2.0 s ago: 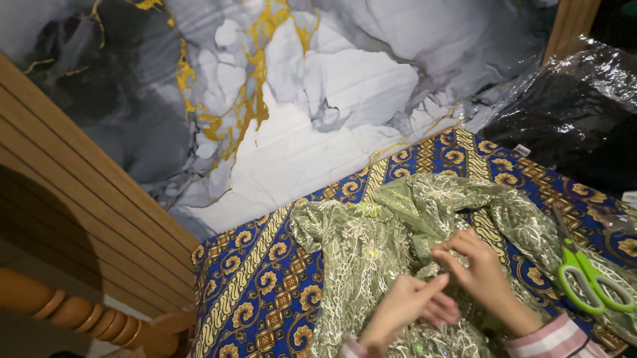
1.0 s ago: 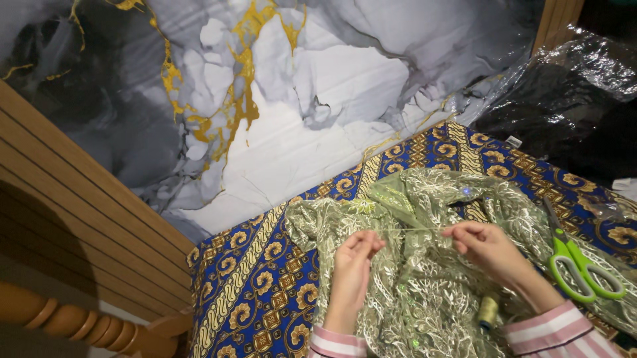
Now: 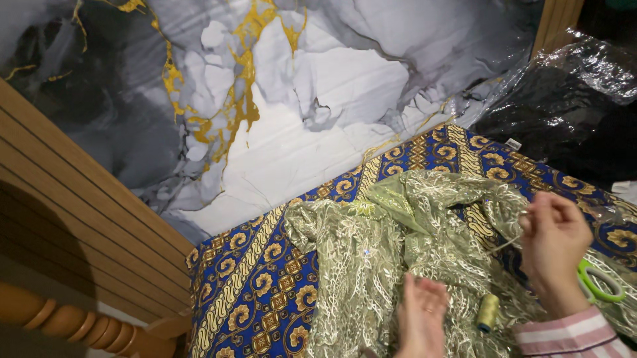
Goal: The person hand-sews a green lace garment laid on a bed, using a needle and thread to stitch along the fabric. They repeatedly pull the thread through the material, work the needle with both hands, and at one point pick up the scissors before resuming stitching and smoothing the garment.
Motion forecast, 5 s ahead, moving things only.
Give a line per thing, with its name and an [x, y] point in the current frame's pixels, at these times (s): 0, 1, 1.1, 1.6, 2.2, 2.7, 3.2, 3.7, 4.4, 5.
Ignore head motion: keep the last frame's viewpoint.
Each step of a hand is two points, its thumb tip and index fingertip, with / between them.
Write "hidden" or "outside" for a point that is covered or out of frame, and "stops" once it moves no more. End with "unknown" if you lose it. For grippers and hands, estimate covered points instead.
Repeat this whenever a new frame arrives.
needle with pale green thread: [503, 247] [422, 272] [424, 272] [426, 273] [426, 273] [427, 274] [427, 274] [425, 274] [425, 269] [420, 273]
left hand: [407, 276]/[427, 283] [421, 277]/[422, 275] [422, 279]/[423, 278] [423, 280]/[423, 279] [422, 281]/[425, 279] [424, 281]/[425, 280] [423, 280]/[425, 279] [421, 280]/[426, 279] [420, 276]/[427, 275] [409, 270]/[424, 272]
right hand: [544, 197]/[540, 198] [435, 274]/[424, 265] [440, 274]/[428, 265] [444, 275]/[430, 267] [445, 275]/[431, 268] [444, 277]/[435, 272] [442, 279]/[433, 272] [434, 281]/[433, 278] [433, 275]/[435, 275] [430, 275]/[431, 274]

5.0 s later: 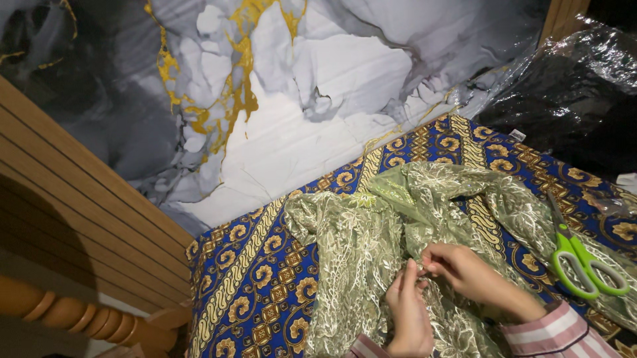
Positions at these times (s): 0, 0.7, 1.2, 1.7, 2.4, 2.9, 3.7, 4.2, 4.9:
needle with pale green thread: [419, 266] [418, 262] [419, 263] [423, 269] [431, 268] [433, 265] [438, 263] [441, 268] [443, 270]
left hand: [408, 263]/[422, 264] [410, 265]/[424, 270] [410, 265]/[425, 270] [410, 265]/[425, 269] [417, 270]/[426, 278] [438, 274]/[436, 279] [441, 276]/[436, 281] [444, 276]/[439, 281] [447, 277]/[442, 282]
right hand: [428, 267]/[430, 266] [426, 263]/[426, 267] [426, 268]/[428, 272] [428, 292]/[436, 268] [442, 256]/[441, 257] [436, 256]/[432, 251] [441, 256]/[439, 255] [442, 261]/[438, 261] [442, 263]/[441, 264]

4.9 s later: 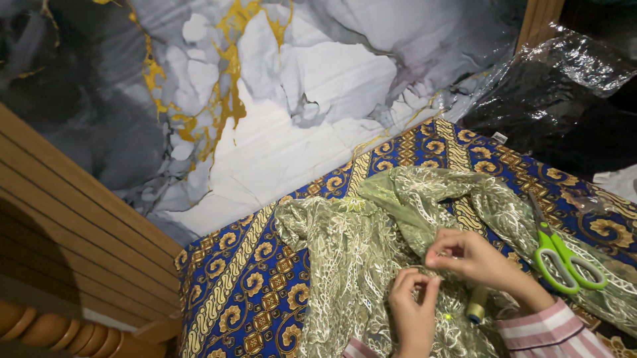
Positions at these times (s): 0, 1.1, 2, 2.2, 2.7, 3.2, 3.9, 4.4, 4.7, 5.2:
needle with pale green thread: [432, 271] [437, 272] [417, 262] [417, 262] [411, 262] [415, 265] [414, 264] [418, 263] [421, 258] [443, 251]
left hand: [436, 279]/[431, 284] [442, 281]/[434, 283] [411, 265]/[418, 271] [410, 262]/[410, 267] [406, 259]/[409, 255] [404, 263]/[412, 260] [404, 263]/[410, 260] [418, 271]/[420, 265] [421, 270]/[423, 266] [423, 277]/[425, 273]
right hand: [431, 265]/[430, 266] [437, 266]/[437, 266] [426, 285]/[422, 260] [424, 285]/[420, 259] [418, 283]/[414, 260] [417, 273]/[416, 259] [415, 271]/[415, 260] [419, 265]/[420, 261] [421, 247]/[422, 245] [457, 218]/[457, 216]

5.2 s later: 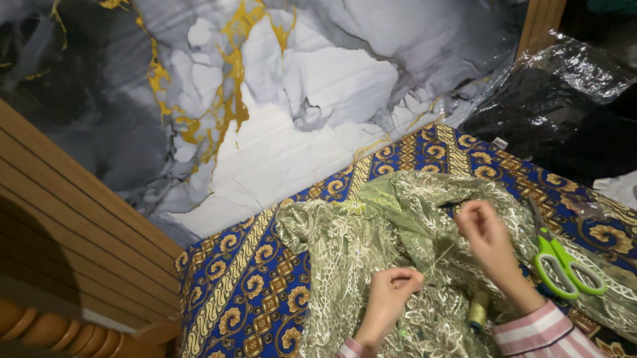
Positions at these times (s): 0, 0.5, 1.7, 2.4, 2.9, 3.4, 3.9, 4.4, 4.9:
needle with pale green thread: [441, 254] [428, 271] [436, 255] [434, 257] [425, 256] [417, 265] [413, 258] [412, 257] [415, 266]
left hand: [421, 279]/[423, 276] [420, 278]/[421, 275] [426, 284]/[425, 283] [426, 290]/[424, 287] [418, 283]/[416, 282] [405, 265]/[407, 264] [404, 255]/[407, 256] [407, 260]/[409, 260] [395, 261]/[398, 242]
right hand: [455, 221]/[455, 219] [438, 275]/[431, 264] [446, 227]/[459, 236] [436, 229]/[462, 238] [429, 237]/[432, 222] [429, 259]/[428, 261] [419, 258]/[424, 250] [419, 262]/[414, 257] [420, 268]/[424, 250]

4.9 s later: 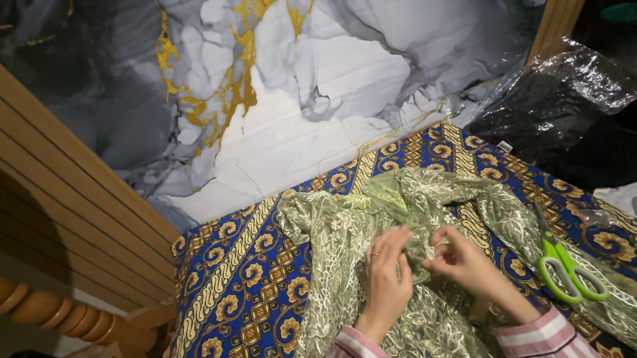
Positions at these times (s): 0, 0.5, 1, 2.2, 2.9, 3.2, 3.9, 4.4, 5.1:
green-handled scissors: [559, 259] [559, 259] [559, 259] [491, 285] [490, 333] [489, 331] [486, 331] [517, 264] [524, 249]
needle with pale green thread: [421, 262] [426, 263] [429, 258] [420, 259] [419, 260] [420, 260] [417, 260] [411, 253] [399, 237]
left hand: [404, 256]/[407, 237] [420, 267]/[422, 256] [420, 266]/[420, 260] [418, 264]/[416, 260] [417, 265]/[415, 260] [418, 264]/[416, 261] [416, 264]/[414, 262] [410, 259]/[408, 254] [396, 241]/[397, 238]
right hand: [426, 264]/[432, 247] [430, 270]/[435, 249] [453, 249]/[462, 239] [503, 314]/[494, 304] [502, 343]/[510, 349] [499, 346]/[511, 354] [508, 352]/[514, 355] [523, 278]/[550, 284] [500, 243]/[515, 242]

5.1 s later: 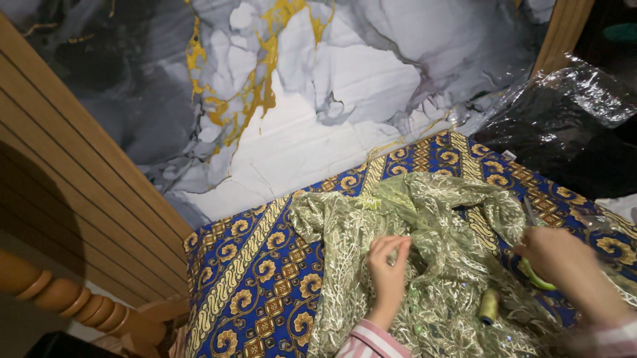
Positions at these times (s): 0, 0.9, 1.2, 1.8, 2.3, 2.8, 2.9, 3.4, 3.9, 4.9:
needle with pale green thread: [411, 239] [407, 234] [412, 232] [402, 223] [402, 236] [402, 238] [402, 238] [405, 233] [408, 229] [414, 236]
left hand: [409, 243]/[409, 240] [361, 230]/[366, 225] [358, 231]/[363, 226] [376, 231]/[379, 226] [393, 237]/[384, 223] [398, 240]/[387, 223] [399, 241]/[388, 224] [400, 239]/[400, 230] [406, 238]/[408, 237] [406, 235]/[405, 234]
right hand: [510, 248]/[524, 247] [428, 233]/[425, 240] [448, 219]/[447, 224] [430, 220]/[425, 219] [414, 243]/[408, 241] [411, 243]/[400, 235] [412, 243]/[400, 236] [414, 234]/[405, 232] [422, 231]/[413, 229] [430, 239]/[423, 241]

